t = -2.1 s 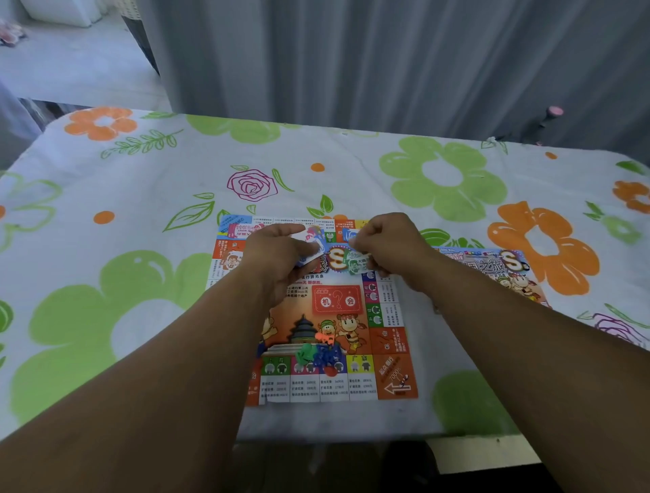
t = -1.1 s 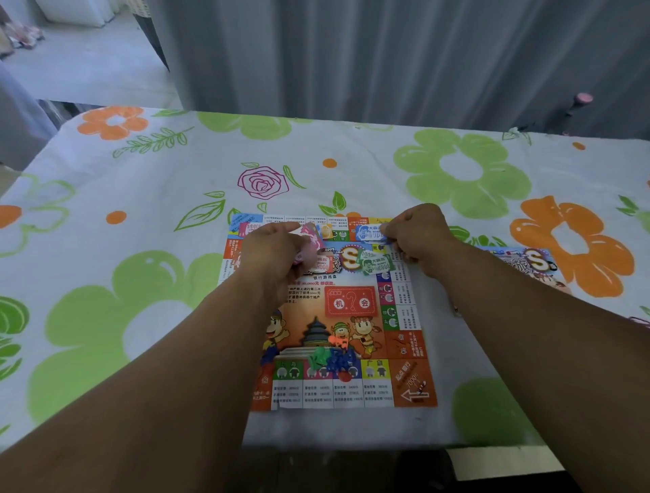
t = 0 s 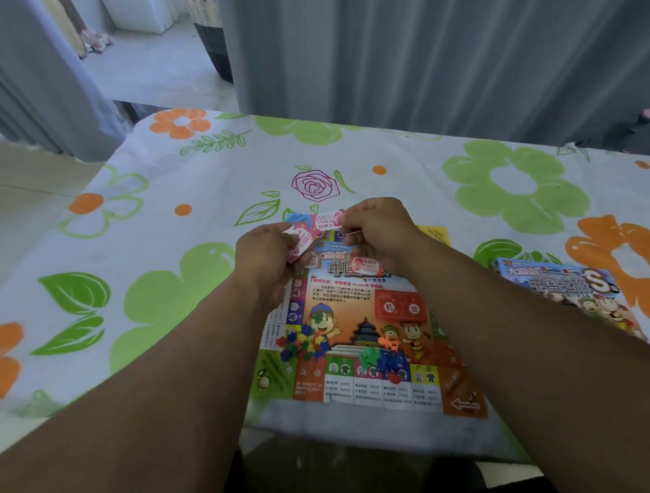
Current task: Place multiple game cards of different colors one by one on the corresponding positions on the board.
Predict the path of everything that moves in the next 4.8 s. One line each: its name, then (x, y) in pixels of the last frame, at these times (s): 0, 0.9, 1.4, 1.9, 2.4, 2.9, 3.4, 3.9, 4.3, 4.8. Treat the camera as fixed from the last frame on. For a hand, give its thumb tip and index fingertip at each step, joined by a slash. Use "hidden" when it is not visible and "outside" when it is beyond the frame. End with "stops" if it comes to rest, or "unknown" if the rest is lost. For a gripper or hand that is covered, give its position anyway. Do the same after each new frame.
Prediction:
stack of game cards: (299, 242) (274, 241) (275, 245) (302, 243) (310, 239) (311, 242) (298, 243) (280, 242) (283, 244) (307, 230)
pink game card: (299, 241) (284, 242) (307, 228) hidden hidden hidden hidden hidden hidden hidden
yellow game card: hidden hidden (278, 244) (312, 237) (362, 221) (361, 237) hidden hidden hidden hidden
purple game card: hidden hidden hidden hidden hidden hidden hidden (280, 241) (283, 243) (323, 236)
left hand: (294, 242)/(294, 228) (276, 242)/(272, 231) (276, 248)/(269, 237) (309, 237)/(296, 229) (307, 244)/(305, 229) (312, 249)/(308, 232) (295, 244)/(306, 234) (271, 246)/(279, 239) (281, 245)/(279, 238) (305, 233)/(305, 225)
right hand: (344, 225)/(344, 226) (295, 240)/(300, 237) (313, 219)/(327, 229) (319, 221)/(327, 231) (368, 218)/(375, 221) (364, 226)/(376, 229) (322, 243)/(323, 241) (329, 226)/(326, 230) (330, 224)/(337, 229) (338, 231)/(343, 232)

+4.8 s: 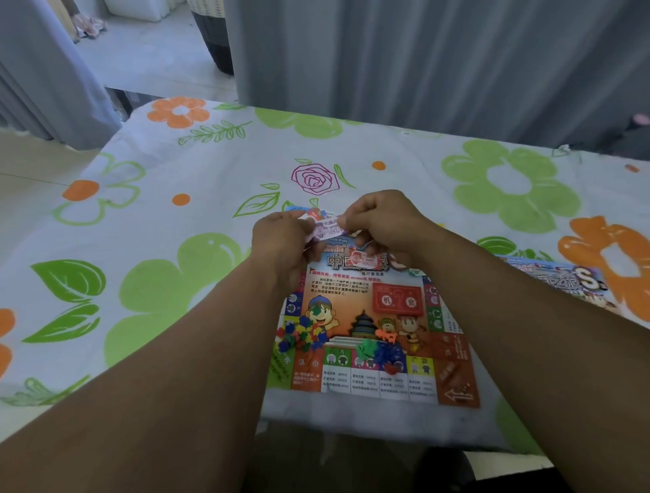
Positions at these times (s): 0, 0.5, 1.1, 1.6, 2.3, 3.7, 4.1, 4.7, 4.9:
stack of game cards: (312, 223) (308, 222) (282, 226) (269, 239) (293, 239) (308, 241) (277, 236) (277, 245) (276, 243)
purple game card: (327, 229) (386, 206) (329, 254) (300, 276) (302, 276) (302, 276) hidden hidden hidden
red game card: hidden (309, 220) (282, 223) (272, 237) (305, 241) hidden hidden hidden hidden
purple game card: hidden hidden hidden hidden hidden (318, 242) (299, 269) (296, 276) (296, 276)
purple game card: hidden hidden hidden hidden hidden hidden (278, 235) (285, 250) (285, 253)
left hand: (309, 225)/(309, 217) (306, 227)/(301, 222) (273, 235)/(280, 226) (264, 250)/(265, 231) (288, 240)/(297, 224) (302, 240)/(311, 225) (271, 239)/(271, 220) (279, 250)/(276, 229) (276, 247)/(278, 232)
right hand: (342, 224)/(347, 226) (402, 207)/(404, 210) (348, 255)/(349, 257) (316, 270)/(328, 278) (318, 241)/(325, 245) (332, 240)/(338, 241) (316, 268)/(319, 270) (307, 243)/(303, 250) (300, 252)/(304, 256)

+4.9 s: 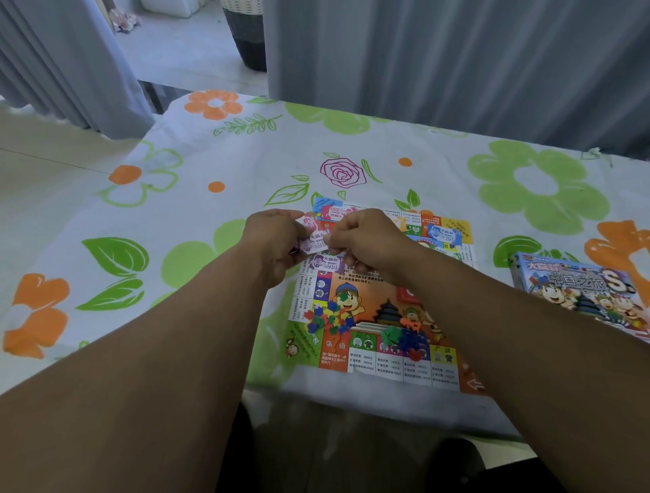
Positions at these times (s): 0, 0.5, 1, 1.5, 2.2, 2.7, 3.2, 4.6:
stack of game cards: (307, 231) (308, 230) (322, 230) (315, 231) (321, 229) (365, 221) (396, 224) (349, 225)
purple game card: (316, 240) (326, 262) stops
pink game card: hidden (309, 228) (330, 230) (342, 212) stops
green game card: hidden hidden hidden (316, 230) (322, 228) (375, 220) (435, 232) hidden
brown game card: hidden hidden hidden hidden hidden hidden (397, 223) (380, 236)
left hand: (307, 234)/(309, 220) (308, 233)/(307, 217) (322, 232)/(322, 216) (309, 233)/(312, 220) (318, 232)/(315, 219) (373, 228)/(363, 211) (389, 230)/(389, 218) (340, 230)/(349, 211)
right hand: (330, 240)/(333, 244) (339, 262)/(351, 267) (336, 229)/(342, 231) (355, 208)/(355, 212) (368, 211)/(374, 202) (391, 202)/(394, 217) (443, 230)/(448, 230) (391, 231)/(394, 235)

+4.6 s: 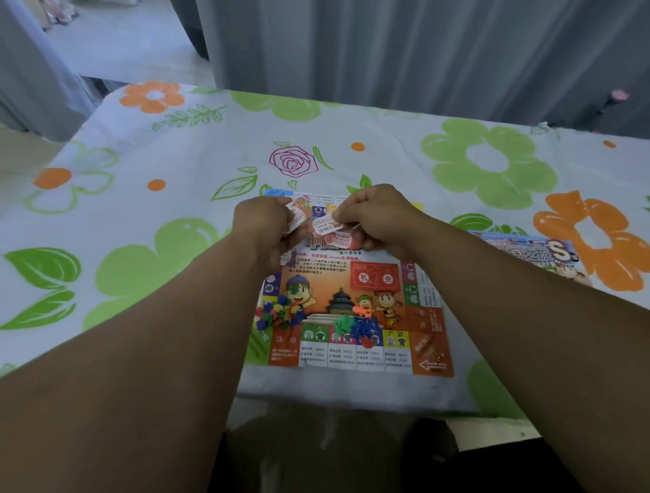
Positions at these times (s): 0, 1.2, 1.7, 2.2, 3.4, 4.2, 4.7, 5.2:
stack of game cards: (295, 215) (249, 222) (244, 219) (252, 219) (319, 213) (351, 223) (342, 218) (256, 217)
brown game card: (327, 225) (280, 234) (278, 236) hidden hidden hidden hidden hidden
brown game card: hidden (250, 221) (268, 220) (275, 233) hidden hidden hidden hidden
red game card: hidden hidden (244, 219) (253, 218) (338, 240) stops
green game card: hidden hidden hidden hidden (328, 220) (398, 241) hidden hidden
brown game card: hidden hidden hidden hidden hidden (352, 222) (347, 219) (296, 221)
left hand: (285, 221)/(294, 201) (248, 223)/(246, 206) (229, 225)/(237, 207) (249, 217)/(247, 205) (329, 221)/(319, 204) (350, 229)/(349, 210) (347, 225)/(340, 208) (240, 218)/(245, 205)
right hand: (337, 218)/(341, 222) (294, 228)/(300, 227) (281, 218)/(284, 219) (277, 208)/(291, 218) (332, 214)/(341, 220) (407, 238)/(415, 236) (352, 218)/(358, 224) (310, 221)/(314, 223)

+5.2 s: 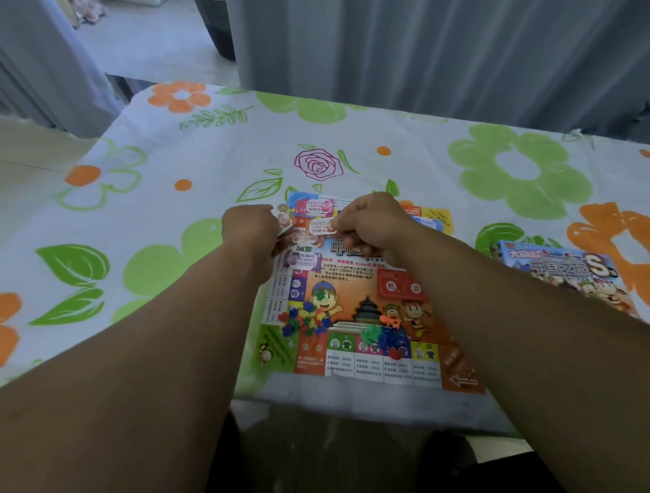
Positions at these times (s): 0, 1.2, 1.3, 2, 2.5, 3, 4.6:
stack of game cards: (281, 221) (274, 219) (274, 219) (324, 213) (368, 220) (369, 223) (273, 221)
brown game card: (282, 220) (302, 234) (304, 236) hidden hidden hidden hidden
green game card: hidden hidden (275, 218) (342, 223) (419, 239) (426, 250) hidden
brown game card: hidden hidden hidden hidden (369, 219) (371, 221) (304, 237)
right hand: (336, 226)/(340, 228) (318, 232)/(322, 237) (317, 230)/(328, 237) (357, 223)/(362, 226) (433, 239)/(438, 244) (424, 239)/(435, 239) (318, 224)/(324, 227)

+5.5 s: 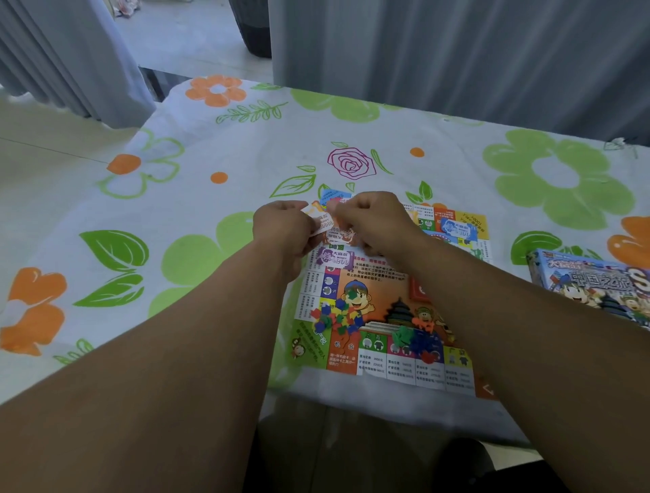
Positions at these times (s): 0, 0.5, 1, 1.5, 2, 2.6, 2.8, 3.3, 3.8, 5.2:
stack of game cards: (315, 221) (309, 215) (340, 214) (364, 212) (369, 216) (324, 213) (320, 215) (325, 217) (323, 213) (394, 217)
brown game card: (321, 220) (339, 230) hidden hidden hidden (343, 234) (343, 234) (343, 234) hidden hidden
yellow game card: hidden (310, 213) (350, 218) (402, 210) hidden hidden hidden hidden hidden (416, 216)
pink game card: hidden hidden hidden (367, 212) (380, 218) (378, 208) (363, 198) (352, 206) hidden hidden
left hand: (314, 228)/(310, 210) (294, 216)/(302, 204) (342, 222)/(340, 207) (351, 223)/(357, 209) (370, 221)/(365, 210) (315, 216)/(319, 204) (312, 217)/(314, 205) (326, 217)/(319, 208) (314, 213)/(316, 201) (382, 226)/(386, 210)
right hand: (331, 205)/(342, 223) (350, 225)/(358, 232) (356, 216)/(361, 218) (417, 207)/(420, 215) (396, 200)/(403, 215) (389, 208)/(393, 216) (375, 195)/(379, 206) (359, 188)/(369, 203) (348, 219)/(353, 221) (460, 217)/(468, 223)

